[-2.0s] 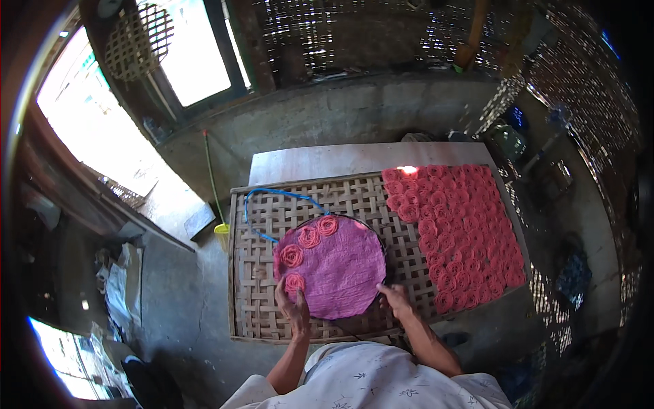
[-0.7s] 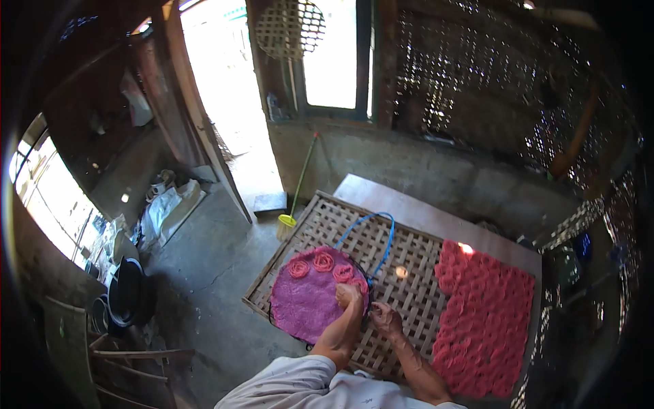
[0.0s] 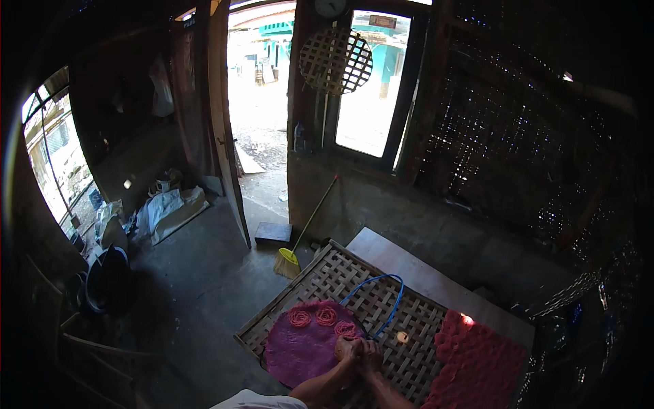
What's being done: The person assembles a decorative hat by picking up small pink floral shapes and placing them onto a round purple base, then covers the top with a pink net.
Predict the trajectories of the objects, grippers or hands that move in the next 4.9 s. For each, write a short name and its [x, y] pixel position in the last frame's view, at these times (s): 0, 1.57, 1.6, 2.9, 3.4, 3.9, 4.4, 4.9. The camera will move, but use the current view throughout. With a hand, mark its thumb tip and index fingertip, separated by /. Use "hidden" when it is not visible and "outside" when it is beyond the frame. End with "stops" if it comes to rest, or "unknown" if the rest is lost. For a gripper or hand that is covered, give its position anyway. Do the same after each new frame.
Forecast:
pink rosette: [346, 330] [350, 329] [349, 328] [369, 352] [443, 368] stops
left hand: [359, 341]/[347, 342] [344, 335]/[345, 330] [346, 334]/[347, 329] [356, 339]/[359, 337] [311, 322]/[313, 315] [317, 323]/[318, 321] [317, 313]/[315, 308] [321, 319]/[321, 317]
right hand: [353, 352]/[360, 342] [436, 357]/[438, 355] [436, 358]/[438, 355] [378, 354]/[374, 352] [446, 363]/[440, 366] [439, 373]/[445, 367] [436, 369]/[443, 365] [441, 367]/[445, 364]

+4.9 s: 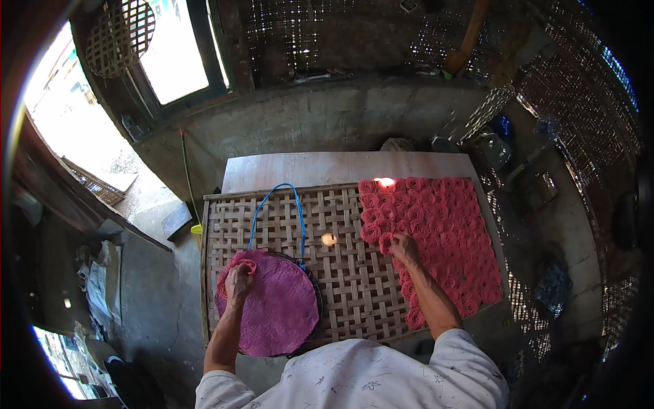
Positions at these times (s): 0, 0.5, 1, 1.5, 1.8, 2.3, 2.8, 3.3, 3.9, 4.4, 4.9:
pink rosette: [223, 288] [223, 288] [223, 288] [223, 288] [223, 288] [228, 291] [224, 289] [223, 286] [203, 286] [294, 317] [378, 309]
pink rosette: [245, 268] [246, 268] [245, 265] [200, 254] [295, 288] [368, 263] [374, 249] [373, 255] stops
left hand: [249, 275]/[248, 272] [253, 279]/[249, 274] [242, 266]/[239, 265] [195, 243]/[196, 248] [287, 279]/[287, 271] [241, 296]/[229, 286] [235, 294]/[233, 290] [224, 284]/[220, 285] [200, 284]/[203, 281] [285, 301]/[287, 287] [281, 359]/[274, 350]
right hand: [393, 240]/[394, 235] [400, 239]/[404, 227] [373, 271]/[375, 261] [320, 294]/[318, 281] [307, 286]/[302, 278] [368, 256]/[366, 258] [381, 252]/[385, 243] [313, 321]/[306, 304] [312, 311]/[311, 298] [308, 298]/[304, 295] [383, 287]/[379, 284]

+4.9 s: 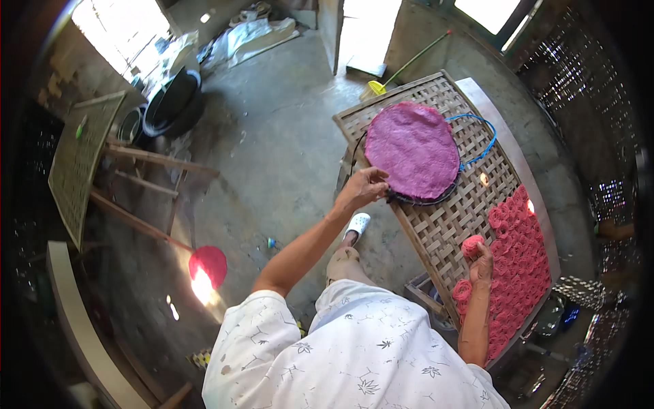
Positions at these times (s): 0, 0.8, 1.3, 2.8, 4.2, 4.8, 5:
round pink net: [412, 150] [412, 150] [412, 150] [415, 148] [426, 28] [481, 96] [436, 149]
pink rosette: [472, 246] [494, 268] [490, 254] [489, 264] stops
round purple liner: hidden hidden hidden hidden [473, 141] [473, 141] [460, 147]
left hand: [386, 186]/[386, 178] [391, 188]/[391, 178] [409, 204]/[412, 194] [419, 177]/[416, 181] outside [520, 61]/[514, 63] [454, 75]/[447, 83]
right hand: [480, 244]/[478, 241] [500, 264]/[501, 265] [490, 251]/[493, 246] [424, 188]/[430, 185] [434, 209]/[436, 206] [440, 209]/[445, 202] [445, 217]/[451, 211]

